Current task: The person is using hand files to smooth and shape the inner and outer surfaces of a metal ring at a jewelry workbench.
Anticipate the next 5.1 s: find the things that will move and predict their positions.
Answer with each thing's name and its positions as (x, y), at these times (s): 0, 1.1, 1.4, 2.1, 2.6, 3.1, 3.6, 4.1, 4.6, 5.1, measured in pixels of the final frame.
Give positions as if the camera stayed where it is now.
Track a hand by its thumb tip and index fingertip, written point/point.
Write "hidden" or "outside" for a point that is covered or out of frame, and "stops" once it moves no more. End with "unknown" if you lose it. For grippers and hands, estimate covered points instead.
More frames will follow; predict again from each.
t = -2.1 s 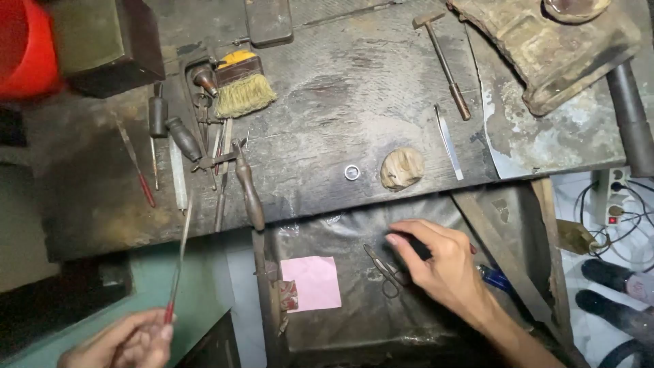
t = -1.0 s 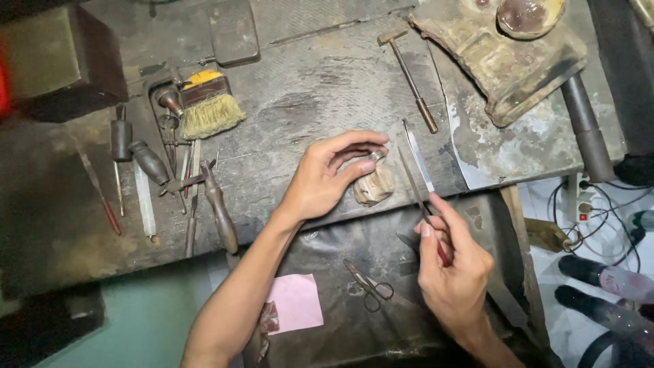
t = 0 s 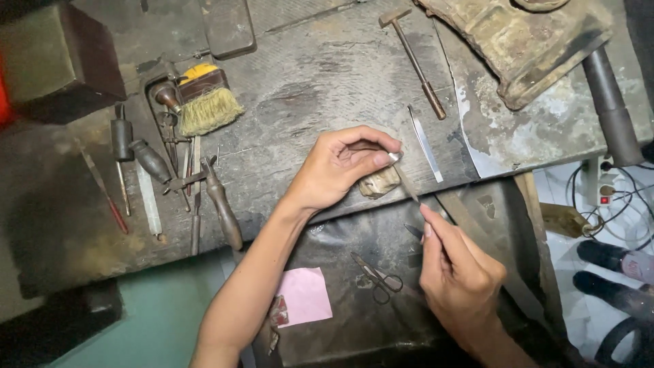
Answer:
red-handled hand file: (423, 212) (417, 214) (408, 196) (399, 174) (404, 183) (424, 219) (425, 224) (409, 193) (402, 177) (400, 174)
left hand: (389, 159)/(396, 148) (389, 162)/(375, 127) (390, 164)/(372, 126) (393, 167)/(359, 106) (393, 167)/(357, 105) (393, 163)/(364, 115) (392, 161)/(364, 112) (389, 161)/(362, 110) stops
right hand: (433, 226)/(424, 209) (427, 230)/(421, 215) (420, 216)/(413, 201) (411, 186)/(399, 174) (413, 199)/(401, 187) (429, 239)/(423, 221) (433, 239)/(427, 225) (415, 211)/(414, 195) (415, 195)/(405, 182) (418, 199)/(408, 184)

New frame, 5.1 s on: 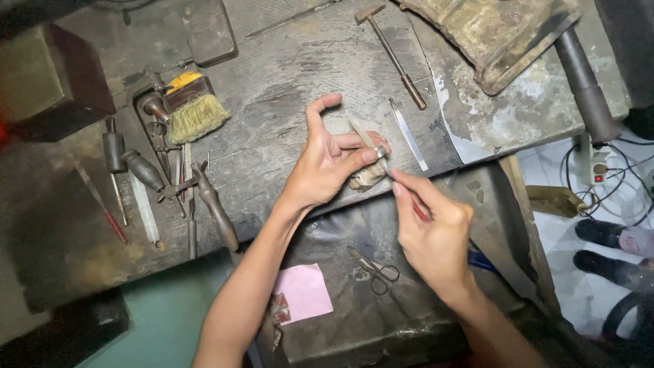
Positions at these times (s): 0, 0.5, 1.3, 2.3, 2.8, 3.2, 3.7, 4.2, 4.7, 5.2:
red-handled hand file: (384, 166) (397, 191) (380, 160) (399, 186) (385, 164) (393, 176) (385, 164) (386, 170) (399, 190) (407, 205)
left hand: (376, 158)/(342, 103) (376, 155)/(346, 110) (376, 158)/(344, 106) (375, 161)/(353, 118) (373, 158)/(351, 120) (376, 162)/(351, 117) (376, 164)/(352, 120) stops
right hand: (403, 188)/(392, 174) (407, 212)/(402, 194) (397, 184)/(384, 168) (409, 207)/(403, 191) (398, 186)/(391, 175) (408, 192)/(394, 185) (397, 180)/(384, 171) (400, 191)/(388, 180) (409, 214)/(401, 198) (420, 231)/(412, 216)

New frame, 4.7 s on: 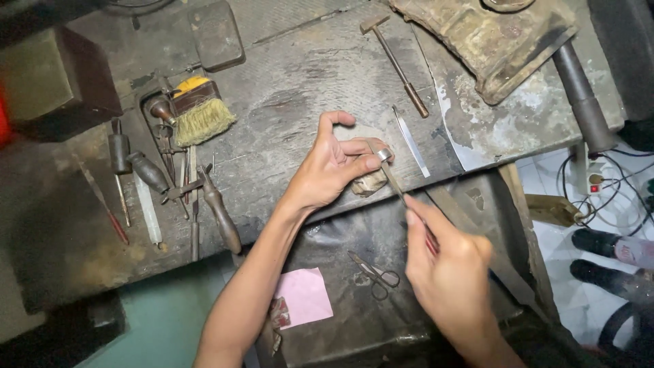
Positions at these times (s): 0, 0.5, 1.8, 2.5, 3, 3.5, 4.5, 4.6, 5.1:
red-handled hand file: (403, 195) (411, 210) (414, 217) (391, 179) (403, 198) (413, 213) (404, 194) (387, 169) (387, 168)
left hand: (375, 160)/(354, 130) (377, 162)/(354, 130) (378, 166)/(351, 140) (374, 163)/(349, 144) (377, 164)/(352, 139) (377, 165)/(351, 142) (377, 165)/(347, 148) (374, 166)/(347, 150) (378, 165)/(350, 144)
right hand: (412, 219)/(405, 203) (423, 236)/(415, 222) (423, 238)/(418, 220) (403, 200)/(399, 185) (418, 220)/(407, 203) (429, 237)/(418, 222) (412, 214)/(406, 201) (398, 187)/(392, 175) (402, 193)/(389, 183)

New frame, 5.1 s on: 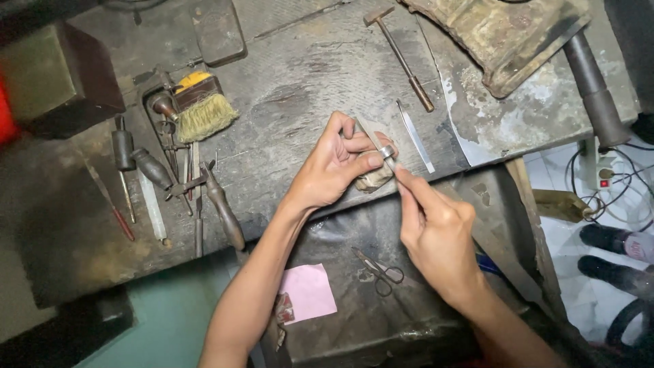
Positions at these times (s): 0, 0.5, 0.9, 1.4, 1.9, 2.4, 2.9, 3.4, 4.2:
red-handled hand file: (390, 163) (403, 182) (389, 158) (387, 156) (393, 166) (403, 188) (412, 202) (408, 191) (417, 204)
left hand: (382, 159)/(353, 137) (379, 155)/(354, 135) (378, 156)/(354, 132) (378, 153)/(356, 122) (373, 150)/(350, 134) stops
right hand: (406, 187)/(393, 177) (419, 208)/(407, 195) (396, 175)/(385, 165) (403, 183)/(386, 162) (401, 196)/(396, 170) (416, 219)/(408, 197) (425, 232)/(418, 209) (416, 219)/(410, 195) (430, 232)/(423, 209)

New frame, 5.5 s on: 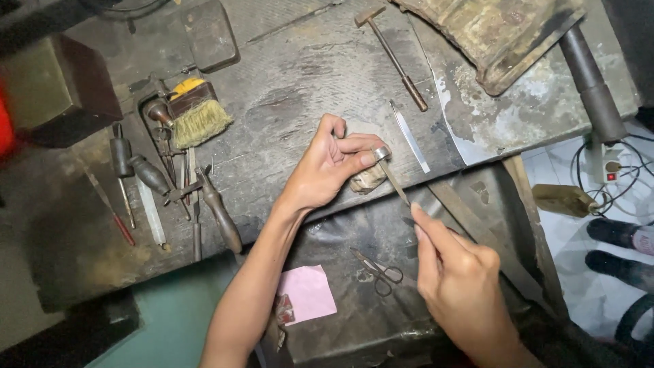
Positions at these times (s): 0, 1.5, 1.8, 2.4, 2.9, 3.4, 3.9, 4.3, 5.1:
red-handled hand file: (409, 204) (388, 168) (403, 187) (389, 175) (402, 193) (412, 212) (410, 212) (410, 219) (410, 213)
left hand: (369, 156)/(340, 141) (373, 158)/(347, 140) (375, 161)/(343, 148) (373, 158)/(341, 147) (374, 162)/(343, 148) (373, 161)/(343, 149) (371, 162)/(342, 151) stops
right hand: (419, 234)/(415, 209) (399, 187)/(388, 176) (415, 211)/(409, 192) (398, 195)/(391, 177) (414, 223)/(405, 201) (425, 239)/(413, 221) (424, 236)/(410, 219) (424, 245)/(410, 228) (424, 239)/(414, 220)

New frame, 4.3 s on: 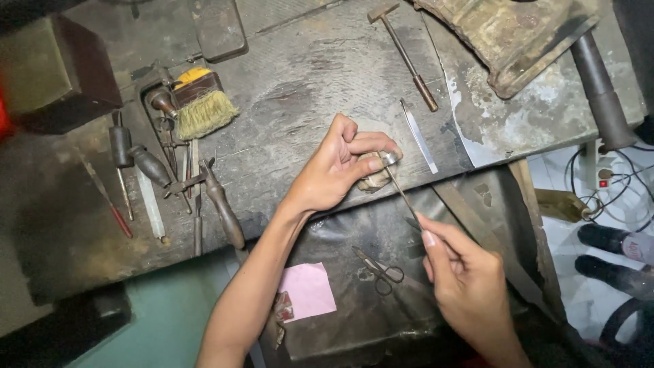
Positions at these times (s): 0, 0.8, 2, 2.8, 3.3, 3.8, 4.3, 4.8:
red-handled hand file: (414, 213) (414, 206) (398, 174) (398, 173) (393, 163) (403, 183) (415, 210) (416, 206)
right hand: (427, 239)/(413, 222) (427, 233)/(417, 214) (416, 195)/(399, 181) (413, 197)/(401, 179) (408, 191)/(393, 177) (417, 214)/(408, 192) (429, 240)/(420, 220) (427, 233)/(421, 212)

